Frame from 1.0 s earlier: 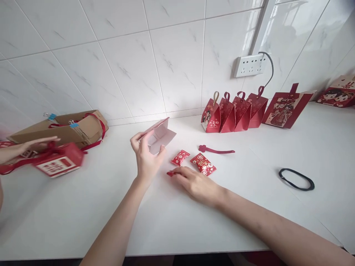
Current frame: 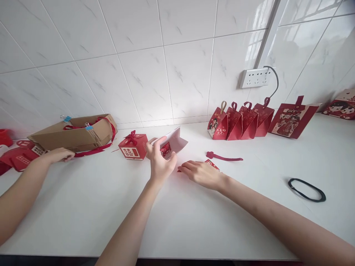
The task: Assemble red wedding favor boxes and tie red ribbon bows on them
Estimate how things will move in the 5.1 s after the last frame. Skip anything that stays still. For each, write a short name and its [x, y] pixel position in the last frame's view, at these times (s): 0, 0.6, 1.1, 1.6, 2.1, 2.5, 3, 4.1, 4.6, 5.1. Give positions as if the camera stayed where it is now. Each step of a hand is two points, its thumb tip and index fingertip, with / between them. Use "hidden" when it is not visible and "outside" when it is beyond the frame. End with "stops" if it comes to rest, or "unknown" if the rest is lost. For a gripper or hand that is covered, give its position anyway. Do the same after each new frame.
red floral favor box with Chinese lettering: [170, 145] [172, 144] [176, 146] [177, 147] [198, 172] [200, 174] [199, 174] [204, 179] stops
small red candy packet: [180, 170] [168, 152] [172, 153] hidden hidden hidden hidden hidden hidden hidden
larger red and gold snack packet: [211, 166] [211, 166] [257, 140] [176, 151] hidden hidden hidden hidden hidden hidden
red handle strap with flower-shaped end: [224, 158] [224, 158] [224, 158] [224, 158] [224, 158] [224, 158] [233, 157] [206, 169] [203, 168] [204, 175]
right hand: [190, 169]/[183, 173] [211, 150]/[208, 147] [243, 151]/[253, 139] [205, 148]/[204, 134] [207, 159]/[204, 148] [212, 154]/[208, 157] [212, 154]/[214, 156] [210, 170]/[209, 176] [208, 164]/[201, 159] [210, 170]/[208, 177]

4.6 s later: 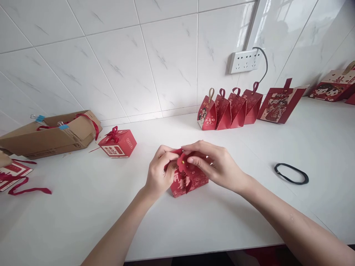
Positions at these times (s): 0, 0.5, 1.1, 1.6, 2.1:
red handle strap with flower-shaped end: [185, 163] [187, 171] [189, 166] [185, 156] [187, 155]
left hand: [176, 158]/[181, 163] [178, 159]/[182, 170] [179, 157]/[179, 157] [177, 156]/[178, 158] [185, 161]/[179, 159]
right hand: [190, 159]/[182, 154] [193, 165]/[190, 173] [194, 158]/[188, 163] [192, 158]/[185, 160] [191, 153]/[193, 151]

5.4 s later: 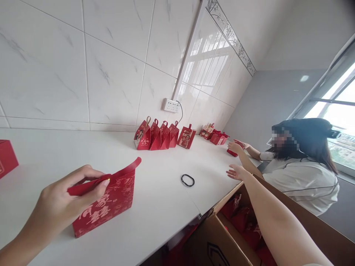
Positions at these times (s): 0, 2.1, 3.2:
red gift box with satin bow and cord handle: [234, 149] [174, 172] [171, 180]
right hand: [227, 162]/[227, 164] [172, 183]/[182, 156] [174, 199]/[189, 164]

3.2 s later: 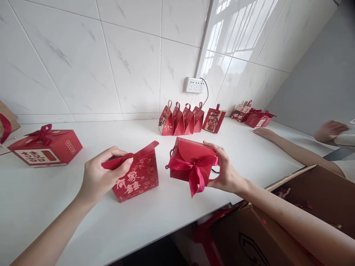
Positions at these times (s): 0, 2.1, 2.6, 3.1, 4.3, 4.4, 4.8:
red floral favor box with Chinese lettering: [136, 175] hidden hidden hidden [136, 167] [135, 167] [132, 167]
red handle strap with flower-shaped end: [145, 150] hidden hidden hidden [159, 161] [159, 160] [161, 170]
red gift box with satin bow and cord handle: [192, 163] hidden [263, 131] [263, 131] hidden hidden hidden

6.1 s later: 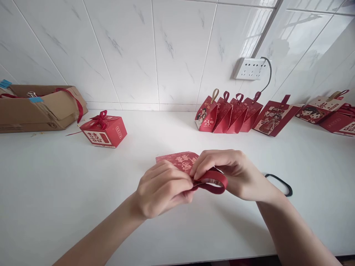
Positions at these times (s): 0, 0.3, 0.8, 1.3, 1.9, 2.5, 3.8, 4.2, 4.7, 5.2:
red floral favor box with Chinese lettering: [182, 166] [183, 166] [185, 167] [188, 165] [184, 171] [186, 172] [188, 189] [185, 177] [186, 166] [188, 181]
red handle strap with flower-shaped end: [220, 182] [215, 188] [210, 178] [202, 183] [206, 213] [205, 218] [188, 140] [186, 142] [183, 132] [188, 145]
left hand: [194, 186]/[193, 187] [195, 184]/[192, 178] [192, 177]/[191, 176] [190, 180]/[191, 179] [182, 189]/[189, 196] [183, 189]/[190, 199] [184, 158]/[180, 166] [178, 158]/[176, 166] [176, 164]/[186, 151] [187, 157]/[183, 156]
right hand: [202, 176]/[196, 184] [200, 176]/[193, 185] [200, 181]/[190, 176] [197, 181]/[193, 179] [202, 188]/[191, 188] [204, 192]/[203, 203] [193, 151]/[193, 160] [192, 154]/[196, 146] [187, 158]/[183, 148] [190, 154]/[189, 154]

